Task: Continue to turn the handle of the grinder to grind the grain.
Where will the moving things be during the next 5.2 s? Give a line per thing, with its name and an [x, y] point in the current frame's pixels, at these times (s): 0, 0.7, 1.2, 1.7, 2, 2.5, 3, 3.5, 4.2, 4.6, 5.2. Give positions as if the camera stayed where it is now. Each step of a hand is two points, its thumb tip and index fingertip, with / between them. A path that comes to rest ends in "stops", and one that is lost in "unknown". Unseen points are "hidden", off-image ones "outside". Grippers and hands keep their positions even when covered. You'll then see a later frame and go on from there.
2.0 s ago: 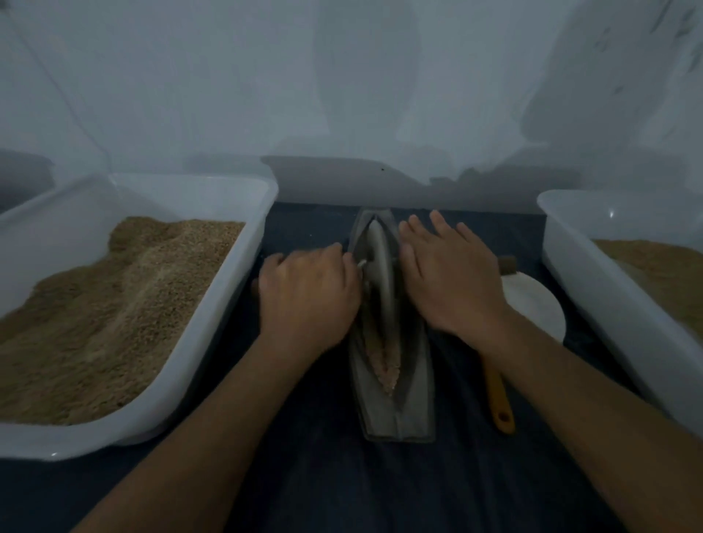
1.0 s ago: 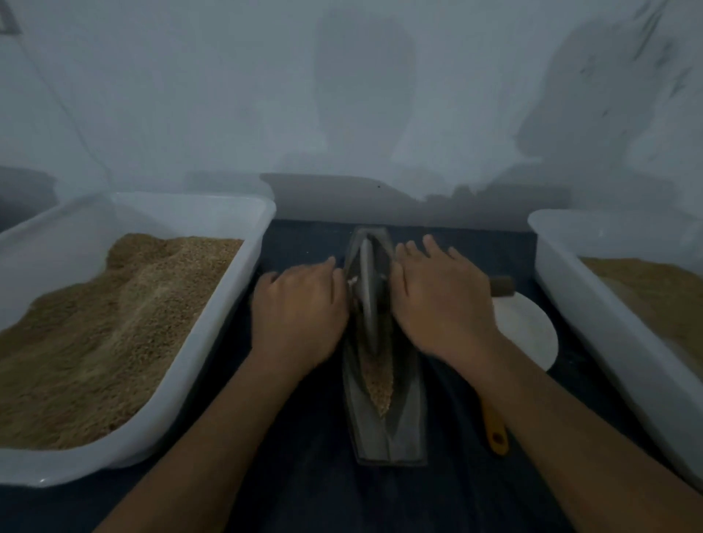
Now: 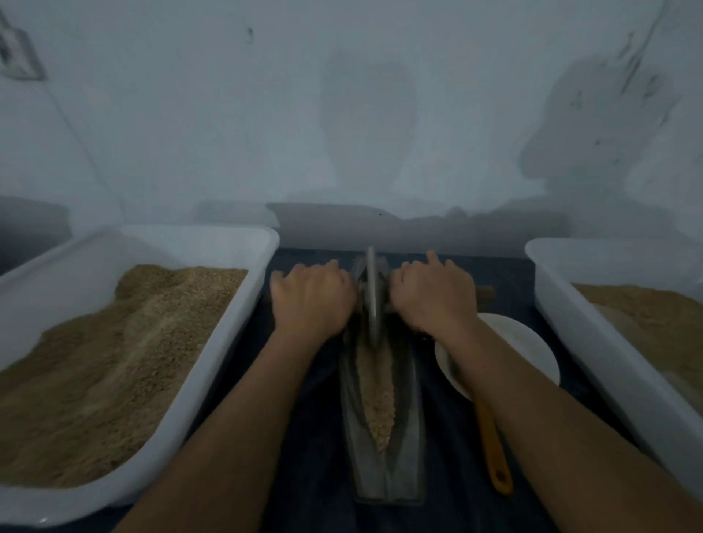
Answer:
metal grinding wheel with wooden axle handle: [372, 293] [383, 286] [375, 315] [371, 346] [374, 282] [374, 332] [379, 335] [376, 302] [368, 324] [372, 286] [379, 305]
left hand: [334, 277]/[330, 296] [349, 262]/[338, 283] [341, 291]/[338, 286] [332, 335]/[327, 316] [344, 265]/[339, 272] [346, 311]/[348, 309] [342, 323]/[343, 316] [346, 280]/[340, 295] [341, 302]/[340, 296] [336, 268]/[336, 286] [344, 279]/[337, 277]
right hand: [400, 266]/[410, 285] [409, 262]/[414, 288] [403, 289]/[407, 301] [408, 325]/[407, 303] [398, 254]/[406, 279] [403, 306]/[396, 293] [405, 308]/[401, 290] [402, 278]/[404, 287] [398, 294]/[400, 289] [397, 259]/[403, 272] [398, 275]/[402, 259]

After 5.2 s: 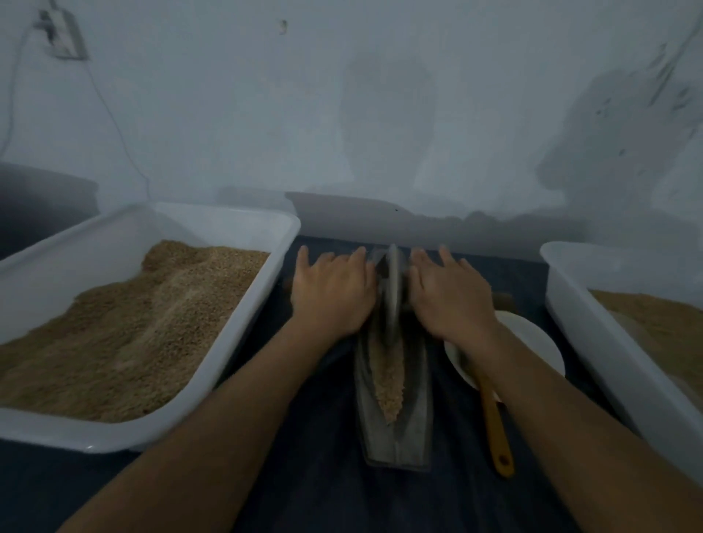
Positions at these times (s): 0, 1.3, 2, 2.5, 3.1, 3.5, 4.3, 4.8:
metal grinding wheel with wooden axle handle: [393, 293] [389, 305] [385, 302] [391, 333] [392, 328] [389, 272] [397, 288] [389, 291]
left hand: [362, 265]/[354, 264] [361, 280]/[350, 295] [365, 276]/[354, 241] [359, 316]/[350, 284] [362, 306]/[353, 295] [356, 251]/[349, 264] [370, 257]/[357, 247] [359, 265]/[354, 264]
right hand: [414, 266]/[418, 251] [412, 279]/[409, 269] [412, 278]/[415, 262] [425, 316]/[424, 285] [425, 306]/[423, 285] [418, 248]/[418, 268] [429, 270]/[425, 292] [420, 263]/[418, 283]

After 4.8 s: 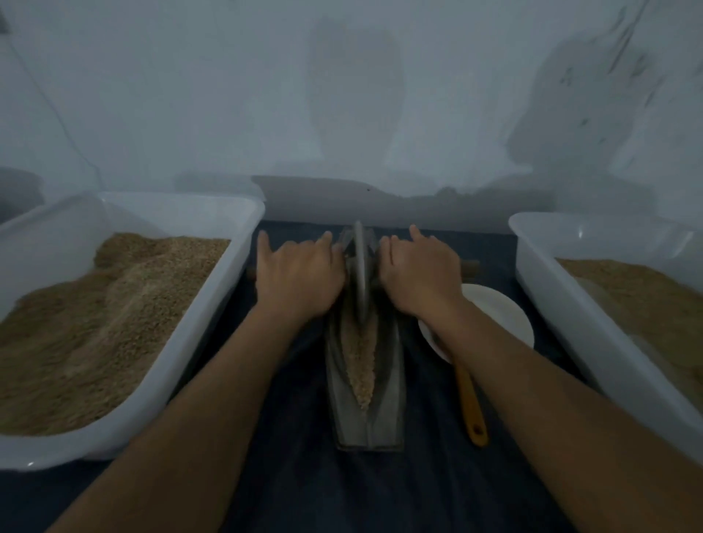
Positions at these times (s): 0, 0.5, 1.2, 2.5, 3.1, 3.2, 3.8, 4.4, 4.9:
metal grinding wheel with wooden axle handle: [360, 271] [355, 312] [359, 310] [363, 305] [364, 272] [363, 294] [366, 259] [367, 245] [358, 304]
left hand: [327, 247]/[323, 246] [317, 296]/[324, 283] [321, 289]/[327, 297] [321, 284]/[320, 273] [334, 247]/[324, 260] [328, 274]/[322, 290] [333, 233]/[325, 244] [337, 221]/[330, 231] [322, 283]/[316, 302]
right hand: [390, 241]/[390, 262] [385, 291]/[384, 262] [386, 290]/[387, 267] [392, 280]/[396, 277] [394, 243]/[402, 275] [392, 265]/[393, 275] [392, 235]/[397, 259] [390, 227]/[397, 249] [393, 282]/[390, 282]

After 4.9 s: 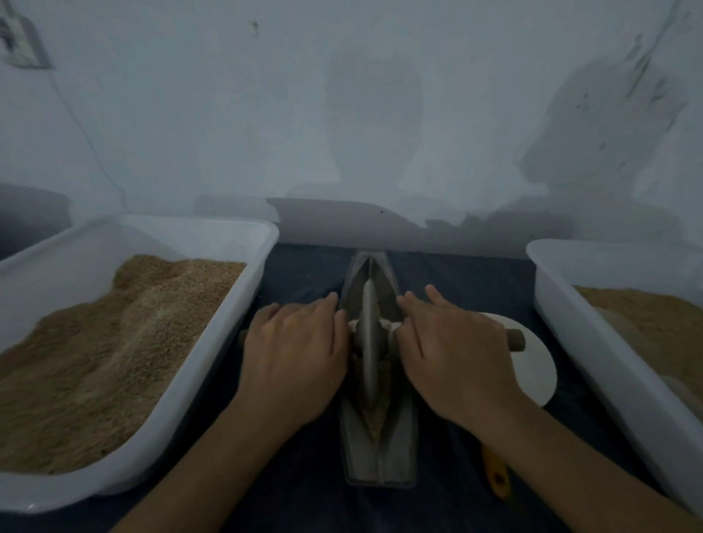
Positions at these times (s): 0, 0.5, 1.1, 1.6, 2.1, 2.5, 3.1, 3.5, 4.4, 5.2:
metal grinding wheel with wooden axle handle: [370, 335] [369, 301] [371, 300] [376, 334] [377, 282] [374, 322] [374, 289] [371, 335] [378, 326] [378, 295]
left hand: [333, 314]/[327, 332] [342, 281]/[328, 288] [336, 273]/[328, 287] [327, 323]/[321, 333] [344, 263]/[335, 276] [336, 288]/[318, 308] [345, 264]/[333, 271] [330, 319]/[321, 332] [347, 308]/[326, 313] [359, 279]/[335, 295]
right hand: [406, 314]/[403, 312] [400, 278]/[405, 295] [409, 280]/[414, 305] [409, 309]/[421, 333] [404, 262]/[414, 289] [396, 297]/[426, 323] [402, 259]/[417, 284] [433, 323]/[431, 333] [424, 319]/[430, 318] [408, 272]/[420, 300]

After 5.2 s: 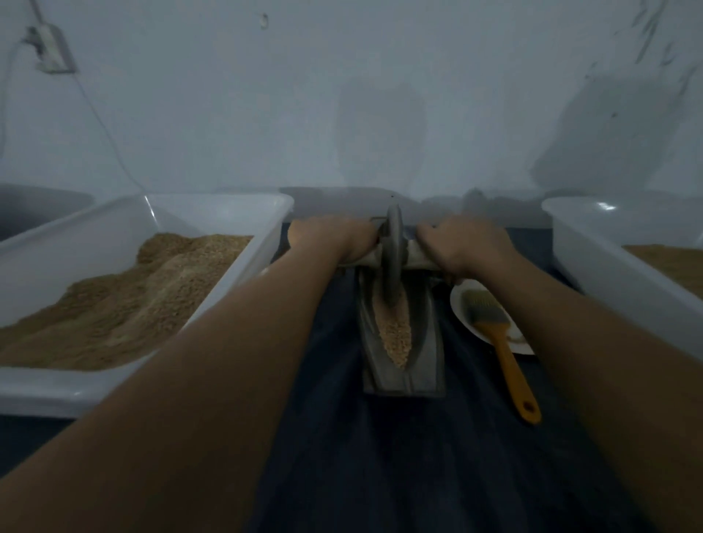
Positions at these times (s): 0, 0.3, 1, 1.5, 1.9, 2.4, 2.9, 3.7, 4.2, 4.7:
metal grinding wheel with wooden axle handle: [394, 252] [396, 280] [386, 251] [394, 270] [385, 245] [394, 275] [383, 249] [390, 238] [390, 279] [386, 242]
left hand: [374, 236]/[351, 255] [351, 263]/[339, 277] [363, 234]/[344, 249] [361, 240]/[344, 262] [352, 229]/[343, 248] [352, 253]/[344, 271] [353, 235]/[342, 249] [357, 222]/[343, 238] [346, 280]/[336, 287] [356, 221]/[343, 242]
right hand: [423, 225]/[437, 256] [450, 262]/[471, 285] [424, 219]/[434, 249] [449, 254]/[457, 264] [425, 219]/[438, 242] [460, 243]/[459, 269] [430, 216]/[441, 243] [429, 214]/[443, 240] [470, 249]/[469, 287] [424, 209]/[440, 240]

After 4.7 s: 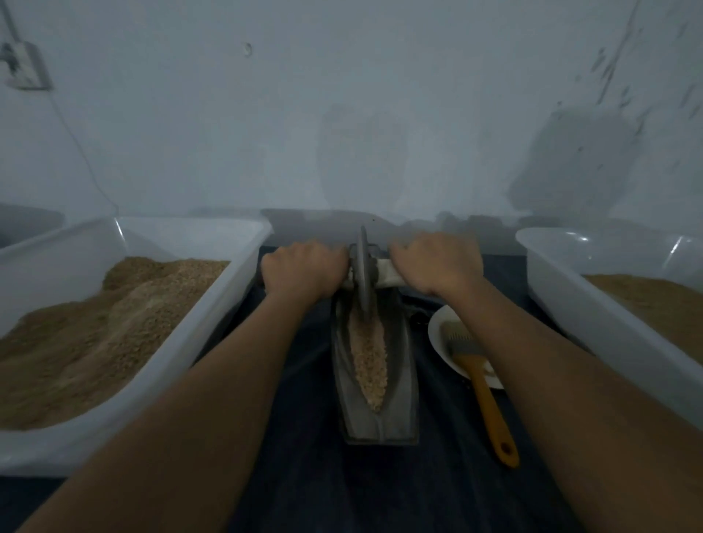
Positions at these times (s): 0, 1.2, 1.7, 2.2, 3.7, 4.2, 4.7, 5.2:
metal grinding wheel with wooden axle handle: [364, 271] [372, 303] [373, 274] [363, 318] [367, 264] [371, 320] [376, 268] [365, 313]
left hand: [334, 249]/[320, 270] [331, 290]/[321, 297] [335, 253]/[324, 266] [323, 315]/[317, 311] [330, 249]/[324, 259] [320, 308]/[306, 328] [333, 246]/[327, 258] [322, 302]/[313, 317]
right hand: [400, 240]/[418, 270] [434, 289]/[440, 309] [412, 251]/[422, 269] [435, 291]/[441, 319] [408, 242]/[421, 260] [432, 295]/[445, 319] [413, 266]/[420, 267] [430, 285]/[442, 314]

